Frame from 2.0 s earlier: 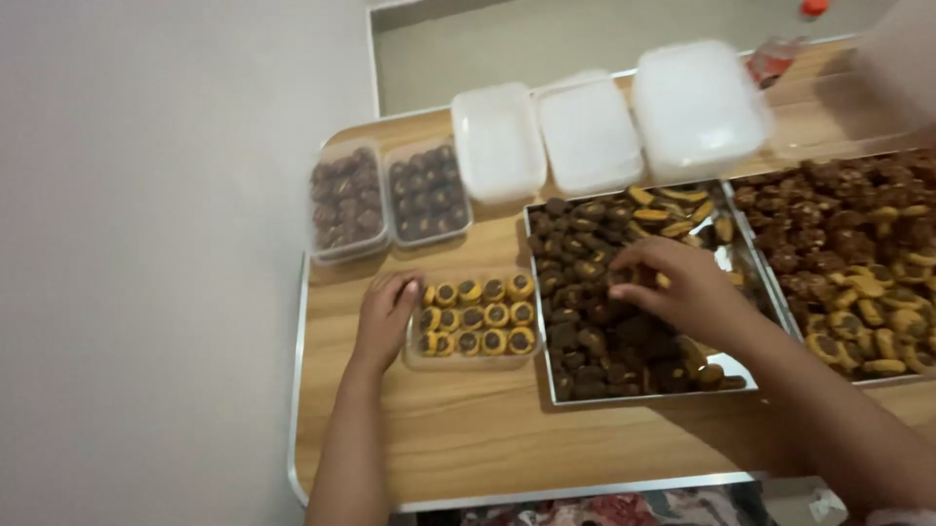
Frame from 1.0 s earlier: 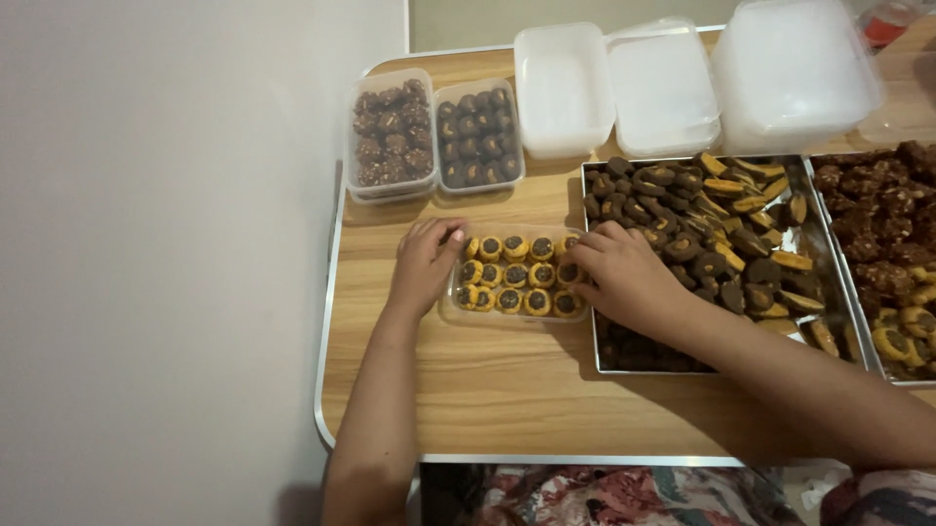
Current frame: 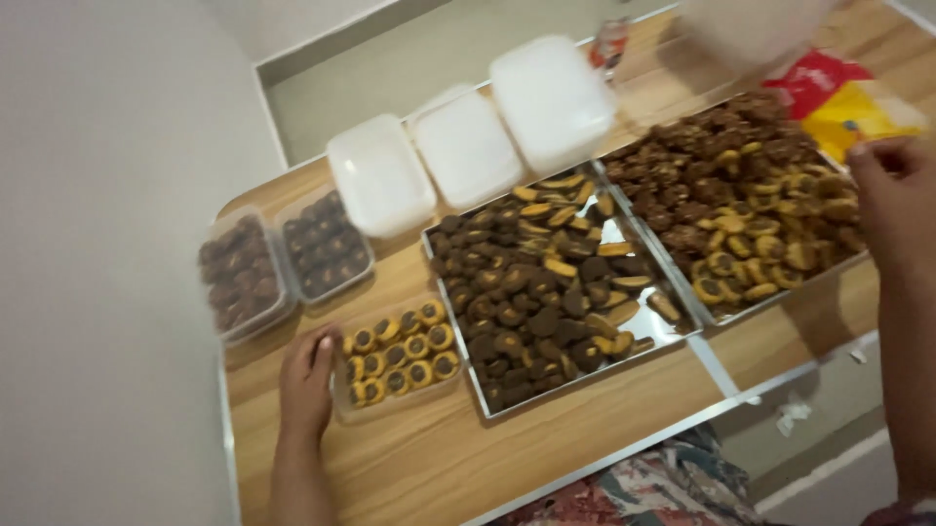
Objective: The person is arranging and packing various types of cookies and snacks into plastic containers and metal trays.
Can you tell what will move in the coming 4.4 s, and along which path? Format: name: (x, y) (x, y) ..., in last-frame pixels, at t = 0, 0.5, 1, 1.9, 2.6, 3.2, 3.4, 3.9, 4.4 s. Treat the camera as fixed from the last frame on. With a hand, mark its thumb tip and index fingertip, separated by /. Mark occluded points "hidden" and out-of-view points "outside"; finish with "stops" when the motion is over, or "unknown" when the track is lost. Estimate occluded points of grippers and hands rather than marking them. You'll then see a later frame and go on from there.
left hand: (325, 341)/(336, 329) (297, 323)/(306, 313) (620, 266)/(618, 270) (782, 272)/(788, 255) (728, 161)/(733, 139) (722, 168)/(727, 161) (727, 167)/(728, 166) (725, 210)/(722, 211) (714, 237)/(702, 220)
right hand: (858, 146)/(860, 152) (892, 174)/(909, 171) (890, 177)/(899, 178) stops

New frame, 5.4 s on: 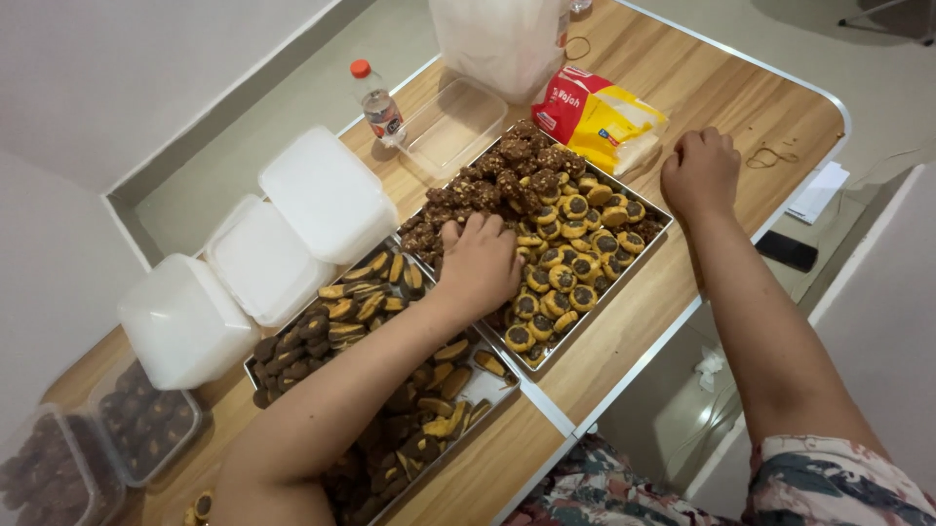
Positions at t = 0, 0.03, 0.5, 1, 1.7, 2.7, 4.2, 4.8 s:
left hand: (518, 261)/(505, 256) (519, 261)/(506, 256) (516, 260)/(502, 256) (500, 265)/(500, 261) (540, 244)/(534, 231) (592, 197)/(586, 173) (564, 312)/(544, 285) (558, 314)/(546, 275)

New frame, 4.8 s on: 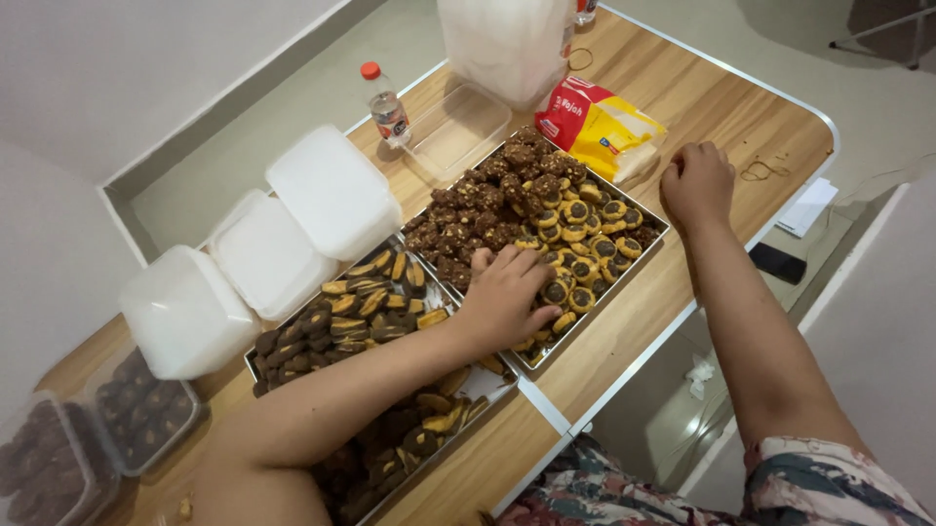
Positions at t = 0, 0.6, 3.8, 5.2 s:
round yellow cookie with chocolate center: (544, 291) (532, 305) (214, 515) (201, 517)
left hand: (561, 317)/(549, 279) (554, 326)/(550, 284) (237, 518)/(219, 480) (228, 508)/(219, 494)

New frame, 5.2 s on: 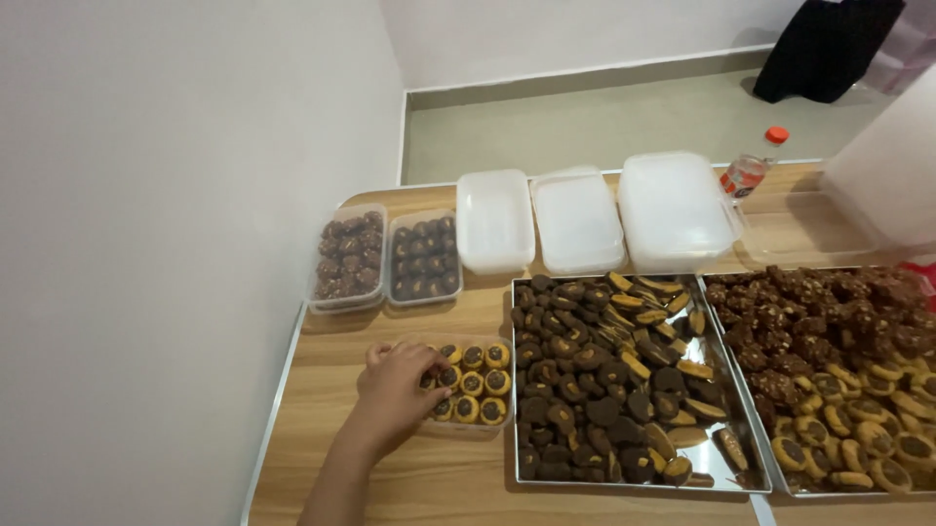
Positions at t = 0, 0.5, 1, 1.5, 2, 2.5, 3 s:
left hand: (451, 390)/(448, 374) (445, 377)/(439, 370) (467, 355)/(463, 355) (754, 408)/(755, 390) (860, 464)/(872, 427) (824, 409)/(861, 411) (834, 427)/(860, 414)

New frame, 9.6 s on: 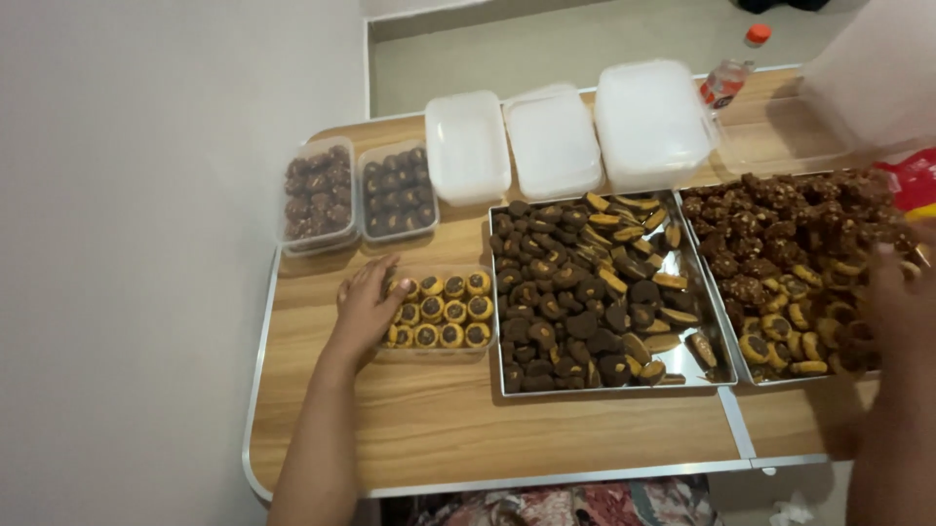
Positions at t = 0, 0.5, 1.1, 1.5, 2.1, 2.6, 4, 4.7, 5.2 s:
left hand: (408, 280)/(399, 255) (407, 288)/(396, 261) (407, 286)/(396, 261) (407, 287)/(395, 260) (423, 288)/(418, 254) (428, 294)/(423, 255) (448, 303)/(434, 261) (460, 313)/(448, 268) (476, 318)/(477, 277)
right hand: (868, 243)/(873, 225) (754, 268)/(771, 225) (744, 277)/(757, 226) (731, 284)/(741, 232) (731, 282)/(744, 226) (730, 281)/(741, 227) (713, 296)/(724, 229) (581, 324)/(577, 265) (581, 332)/(571, 285)

